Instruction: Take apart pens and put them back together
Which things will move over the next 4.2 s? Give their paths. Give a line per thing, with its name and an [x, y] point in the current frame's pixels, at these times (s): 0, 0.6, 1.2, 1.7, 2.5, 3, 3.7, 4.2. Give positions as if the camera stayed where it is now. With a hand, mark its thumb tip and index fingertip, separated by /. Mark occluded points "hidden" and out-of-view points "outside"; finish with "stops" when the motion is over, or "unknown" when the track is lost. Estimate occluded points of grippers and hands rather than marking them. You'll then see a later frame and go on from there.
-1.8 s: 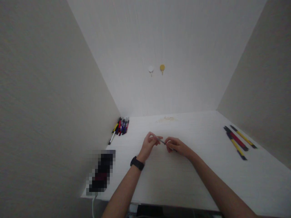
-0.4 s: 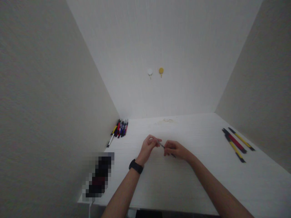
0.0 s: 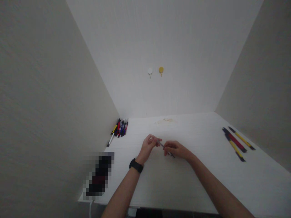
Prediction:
gray translucent pen: [163, 146] [163, 146] [163, 146] [163, 147] [167, 144] [202, 134] [230, 147] [230, 147]
left hand: [157, 139]/[157, 140] [158, 139]/[156, 140] [158, 139]/[156, 141] [158, 140]/[155, 142] [156, 136]/[158, 137] [156, 138]/[158, 142] [156, 137]/[158, 144] [149, 135]/[150, 139]
right hand: [164, 148]/[165, 151] [164, 148]/[165, 150] [164, 149]/[167, 149] [165, 150]/[166, 151] [167, 145]/[166, 149] [204, 136]/[206, 139] [206, 142]/[212, 145] [175, 139]/[176, 143]

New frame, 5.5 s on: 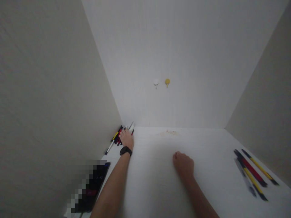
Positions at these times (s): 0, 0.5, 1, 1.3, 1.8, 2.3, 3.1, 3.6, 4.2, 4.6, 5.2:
clear pen body with clip: [130, 127] [145, 137] [171, 151] [174, 158] [171, 163] [169, 169] [168, 171] [168, 171] [168, 174] [168, 172] [168, 170]
red pen: [133, 132] [131, 138] stops
left hand: [128, 133]/[127, 131] [142, 142]/[143, 140] [165, 158]/[165, 156] [164, 157]/[164, 158] [158, 151]/[162, 149] [161, 156]/[165, 150] [161, 157]/[162, 159] [159, 156]/[163, 155] [159, 156]/[162, 159] [160, 155]/[161, 159] [158, 152]/[160, 153]
right hand: [176, 153]/[177, 159] [176, 154]/[177, 159] [170, 150]/[166, 151] [174, 150]/[172, 156] [170, 160]/[165, 164] [167, 166]/[164, 170] [166, 169]/[165, 173] [167, 170]/[163, 172] [166, 171]/[164, 176] [165, 170]/[164, 174] [166, 166]/[163, 171]

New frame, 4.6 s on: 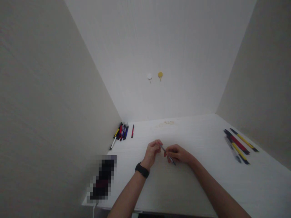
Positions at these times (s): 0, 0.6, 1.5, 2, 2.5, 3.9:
left hand: [160, 142]/[162, 145] [158, 140]/[160, 141] stops
right hand: [166, 153]/[166, 157] [166, 150]/[164, 155] [166, 150]/[165, 152] [166, 149]/[163, 151] [165, 151]/[164, 150] [165, 149]/[164, 149]

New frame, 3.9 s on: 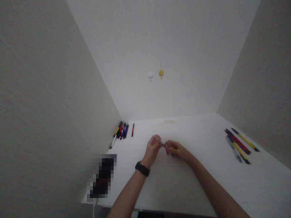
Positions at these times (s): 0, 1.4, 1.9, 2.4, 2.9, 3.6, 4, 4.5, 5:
frosted white pen barrel: hidden hidden hidden [155, 141] [151, 138] [151, 143] [150, 140] [149, 140] [151, 142]
left hand: [159, 140]/[160, 138] [161, 141]/[160, 140] [160, 141]/[159, 141] [159, 141]/[156, 141] [150, 136]/[149, 137] [153, 142]/[153, 141] [153, 139]/[153, 138] [150, 137]/[152, 138] [155, 139]/[155, 137]

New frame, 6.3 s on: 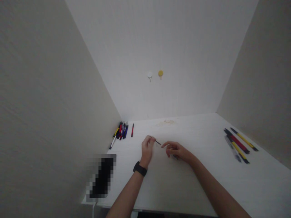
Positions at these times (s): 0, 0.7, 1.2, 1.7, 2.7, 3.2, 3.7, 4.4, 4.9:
clear pen body with clip: [172, 154] [178, 144] [178, 144] [174, 143] [174, 140] [175, 141] [172, 146] stops
black ink refill: [157, 142] [166, 148] [165, 147] stops
small black pen plunger: hidden hidden hidden hidden [166, 145] [162, 141] [156, 138] [164, 142] [151, 135]
left hand: [154, 138]/[156, 142] [167, 146]/[166, 149] [166, 140]/[163, 144] [166, 145]/[163, 139] [167, 148]/[165, 147] [162, 143]/[163, 142] [156, 139]/[156, 139] [164, 143]/[165, 142] [151, 138]/[152, 135]
right hand: [166, 151]/[163, 148] [174, 137]/[172, 134] [174, 137]/[171, 134] [170, 140]/[171, 142] [172, 138]/[169, 139] [173, 136]/[172, 137] [173, 148]/[169, 144] [167, 143]/[166, 142] [177, 138]/[177, 141]

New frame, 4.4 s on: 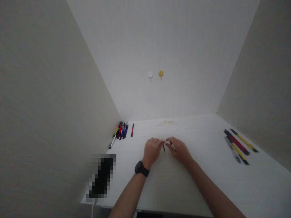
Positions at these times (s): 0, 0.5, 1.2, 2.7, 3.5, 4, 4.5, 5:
small black pen plunger: [164, 142] [151, 135] [144, 143] [144, 143] [144, 143] [147, 137] [163, 142] [163, 142]
left hand: [164, 144]/[165, 142] [151, 138]/[152, 135] [145, 142]/[144, 140] [140, 140]/[137, 145] [145, 142]/[143, 145] [146, 138]/[146, 139] [161, 143]/[162, 143] [161, 144]/[162, 144]
right hand: [167, 144]/[166, 142] [177, 138]/[177, 141] [178, 143]/[180, 144] [185, 140]/[187, 144] [178, 143]/[180, 144] [179, 140]/[176, 140] [169, 141]/[169, 141] [168, 143]/[168, 143]

